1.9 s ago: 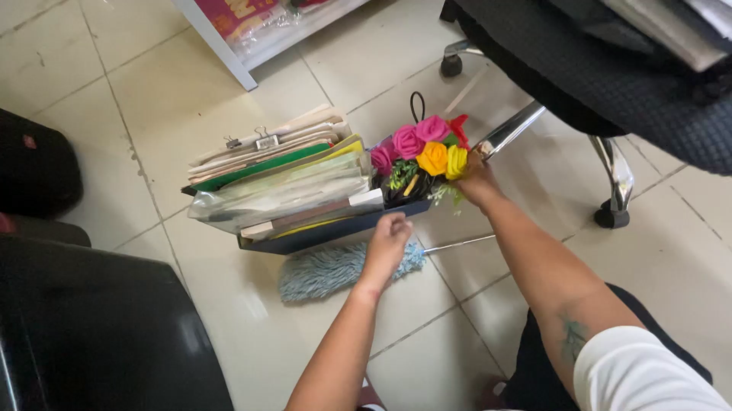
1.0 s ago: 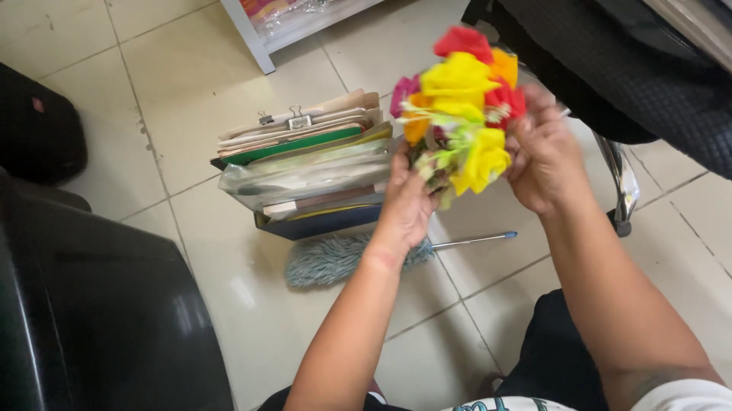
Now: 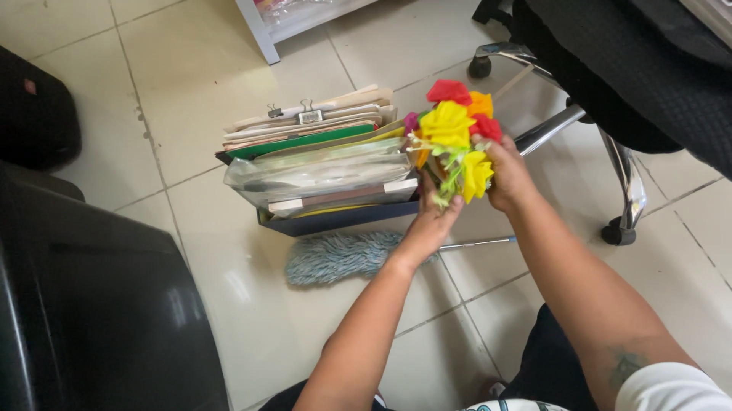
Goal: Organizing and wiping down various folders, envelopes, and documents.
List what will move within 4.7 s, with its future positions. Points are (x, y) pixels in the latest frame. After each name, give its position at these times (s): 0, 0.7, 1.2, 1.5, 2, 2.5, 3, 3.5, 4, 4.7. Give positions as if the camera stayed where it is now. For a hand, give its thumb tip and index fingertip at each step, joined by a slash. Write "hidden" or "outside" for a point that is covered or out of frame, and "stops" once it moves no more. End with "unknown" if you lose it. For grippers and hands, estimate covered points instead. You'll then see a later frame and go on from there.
bouquet of colorful artificial roses: (454, 139) (454, 145) (431, 136) (431, 141) (439, 136) (419, 175) (324, 246) (334, 245) (348, 253) (419, 275)
dark blue file box filled with folders: (324, 169) (324, 169) (324, 169) (324, 169) (350, 107) (315, 144) (254, 151) (221, 213) (242, 187) (319, 205)
left hand: (460, 196)/(427, 164) (455, 215)/(425, 168) (466, 223)/(433, 176) (455, 204)/(427, 177) (434, 208)/(423, 181) (318, 210)/(316, 208) (238, 243)/(234, 244) (311, 281)/(299, 270) (292, 270)/(282, 258) (296, 230)/(291, 223)
right hand: (476, 138)/(471, 126) (482, 132)/(476, 152) (436, 149)/(426, 147) (446, 159)/(440, 159) (474, 172)/(480, 164) (433, 227)/(427, 227) (400, 267)/(395, 244) (351, 242)/(342, 233) (360, 257)/(349, 241) (398, 232)/(384, 237)

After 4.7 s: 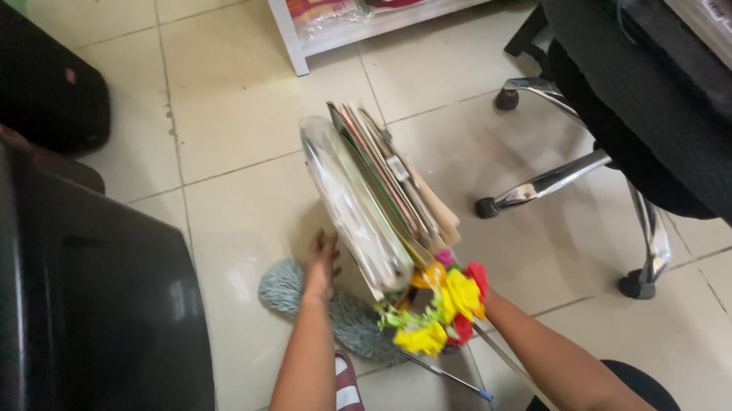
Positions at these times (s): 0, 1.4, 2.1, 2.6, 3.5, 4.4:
bouquet of colorful artificial roses: (440, 306) (439, 308) (540, 44) outside outside outside
dark blue file box filled with folders: (380, 211) (354, 228) outside outside outside outside
left hand: (332, 241)/(327, 234) (310, 210)/(316, 210) outside outside outside outside
right hand: (426, 260)/(411, 263) (456, 254)/(444, 262) outside/(526, 15) outside outside outside

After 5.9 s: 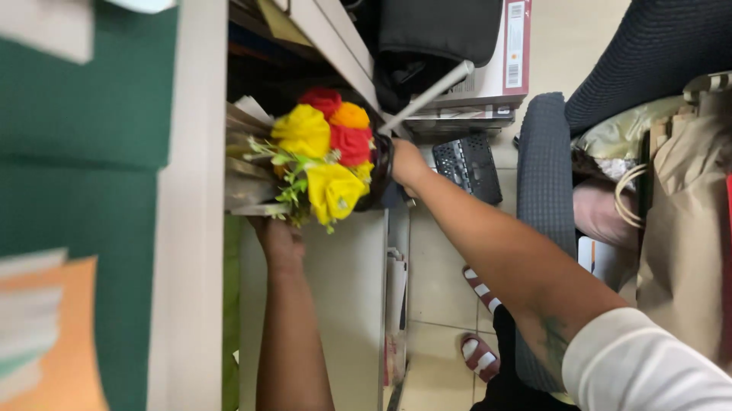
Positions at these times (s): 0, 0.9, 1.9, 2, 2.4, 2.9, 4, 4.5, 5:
bouquet of colorful artificial roses: (321, 154) (578, 211) stops
dark blue file box filled with folders: (263, 166) (521, 251) stops
white manual in a clear plastic bag: (622, 27) (622, 27) (622, 27) (622, 27) (622, 27) (622, 27) (635, 65) (610, 136) (586, 142)
gray and pink cleaning cloth: (644, 228) (644, 228) (644, 228) (644, 228) (644, 228) (687, 247) (713, 282) outside outside
left hand: (276, 203)/(257, 192) (324, 227)/(306, 223) (641, 317)/(689, 324) (693, 317)/outside (689, 293)/(680, 287) outside/(715, 294) outside outside/(707, 246) (695, 254)/(667, 234)
right hand: (372, 153)/(370, 151) (371, 162)/(383, 154) outside/(633, 371) (660, 371)/(669, 328) (688, 301)/(684, 275) (699, 278)/(670, 265) outside outside outside

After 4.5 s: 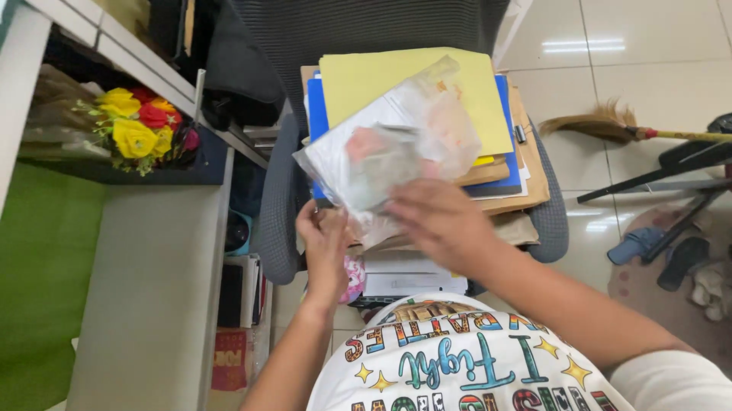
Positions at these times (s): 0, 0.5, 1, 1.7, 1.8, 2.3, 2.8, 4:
white manual in a clear plastic bag: (377, 148) (381, 157) (389, 163) (383, 174) (388, 167) (394, 162) (400, 164) (401, 91)
gray and pink cleaning cloth: (381, 166) (412, 113) (384, 143) (395, 120) (374, 144) (419, 188) (440, 181) (479, 46)
left hand: (343, 216)/(318, 198) (358, 217)/(352, 207) (352, 209)/(351, 207) (351, 204)/(344, 197) (350, 199)/(350, 194) (377, 190)/(369, 170) (397, 202)/(393, 186) (332, 59)/(300, 56)
right hand: (403, 227)/(392, 207) (406, 148)/(408, 123) (384, 181)/(368, 155) (385, 144)/(385, 114) (377, 178)/(366, 153) (419, 219)/(438, 186) (435, 201)/(463, 165) (458, 36)/(475, 24)

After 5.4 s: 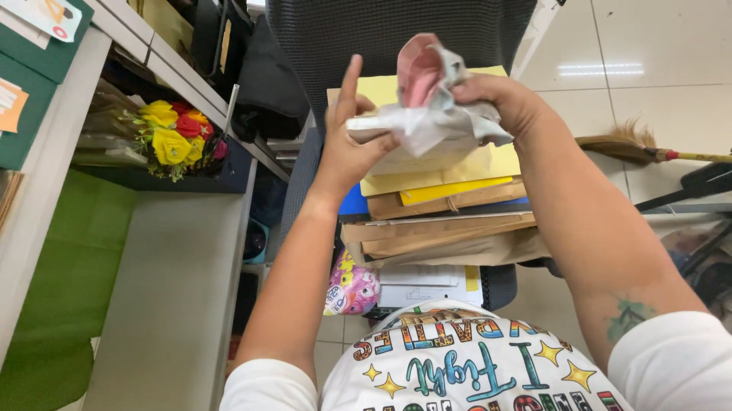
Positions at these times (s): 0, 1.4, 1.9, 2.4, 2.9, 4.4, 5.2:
white manual in a clear plastic bag: (417, 131) (379, 131) (403, 211) (340, 280) (257, 266) (184, 219) (184, 219)
gray and pink cleaning cloth: (440, 80) (469, 86) (446, 150) (356, 214) (310, 216) (263, 250) (257, 327)
pale yellow folder: (432, 143) (432, 143) (432, 143) (432, 143) (432, 143) (432, 143) (495, 163)
stack of brown envelopes and colored folders: (440, 196) (440, 196) (440, 196) (440, 196) (440, 196) (440, 196) (492, 210)
left hand: (408, 142)/(360, 68) (335, 132)/(339, 113) (355, 212)/(375, 194) (301, 302)/(322, 276) (228, 279)/(245, 261) (207, 218)/(208, 218) (454, 276)/(487, 218)
right hand: (461, 93)/(436, 95) (459, 121)/(457, 103) (451, 157)/(405, 174) (363, 226)/(346, 247) (312, 234)/(305, 228) (271, 262)/(263, 233) (296, 337)/(284, 315)

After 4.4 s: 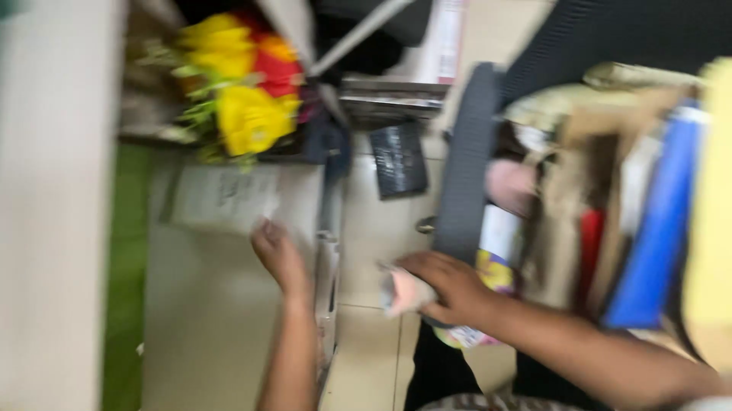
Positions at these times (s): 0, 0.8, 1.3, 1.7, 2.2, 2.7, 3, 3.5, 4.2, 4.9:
gray and pink cleaning cloth: (405, 290) (414, 390) (675, 316) outside (705, 190) (702, 213) (599, 266) (596, 252) outside outside
pale yellow folder: (711, 211) outside outside (714, 167) (670, 183) (668, 217) (649, 230) (649, 230) (649, 234) (716, 161)
stack of brown envelopes and colored folders: (635, 228) outside outside outside outside outside outside stops
left hand: (273, 226)/(268, 221) outside (682, 313)/(724, 237) (633, 309)/(671, 242) (625, 334)/(661, 269) (576, 283)/(518, 252) (545, 282)/(530, 264) (549, 286)/(535, 269) (547, 280)/(530, 264) (581, 264)/(563, 237)
right hand: (420, 306)/(401, 266) (459, 392)/(431, 362) (687, 346)/(652, 318) outside (665, 252)/(688, 199) (663, 273)/(683, 221) (608, 315)/(591, 280) (606, 290)/(588, 263) (721, 193)/outside outside

